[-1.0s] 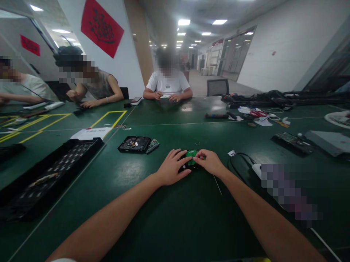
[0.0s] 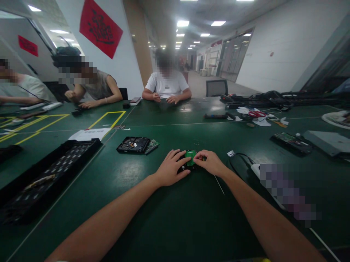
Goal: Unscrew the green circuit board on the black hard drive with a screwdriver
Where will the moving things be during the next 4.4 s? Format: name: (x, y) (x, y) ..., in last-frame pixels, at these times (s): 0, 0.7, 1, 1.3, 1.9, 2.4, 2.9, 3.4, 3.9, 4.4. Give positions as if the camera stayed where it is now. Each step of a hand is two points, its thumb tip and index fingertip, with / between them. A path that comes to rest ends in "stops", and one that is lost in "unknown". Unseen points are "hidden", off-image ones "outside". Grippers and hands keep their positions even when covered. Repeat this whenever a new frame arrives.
yellow and black screwdriver: (215, 177) (214, 175) (210, 157) (212, 143) (210, 142) (205, 145) (203, 146) (202, 147) (200, 146) (202, 149)
right hand: (195, 159)/(195, 160) (199, 156)/(198, 152) (210, 147)/(212, 137) (208, 144)/(211, 134) (206, 145)/(214, 131) (201, 149)/(208, 134) (200, 150)/(206, 135) (200, 149)/(202, 136) stops

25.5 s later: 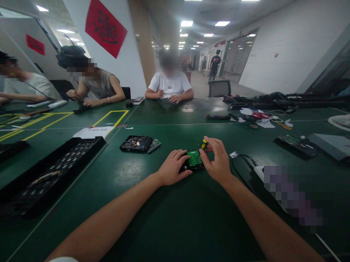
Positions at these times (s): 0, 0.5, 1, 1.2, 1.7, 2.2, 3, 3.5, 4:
right hand: (204, 151)/(205, 137) (202, 151)/(205, 138) (202, 151)/(204, 139) (207, 147)/(205, 137) (206, 141)/(203, 140) (199, 136)/(199, 136) stops

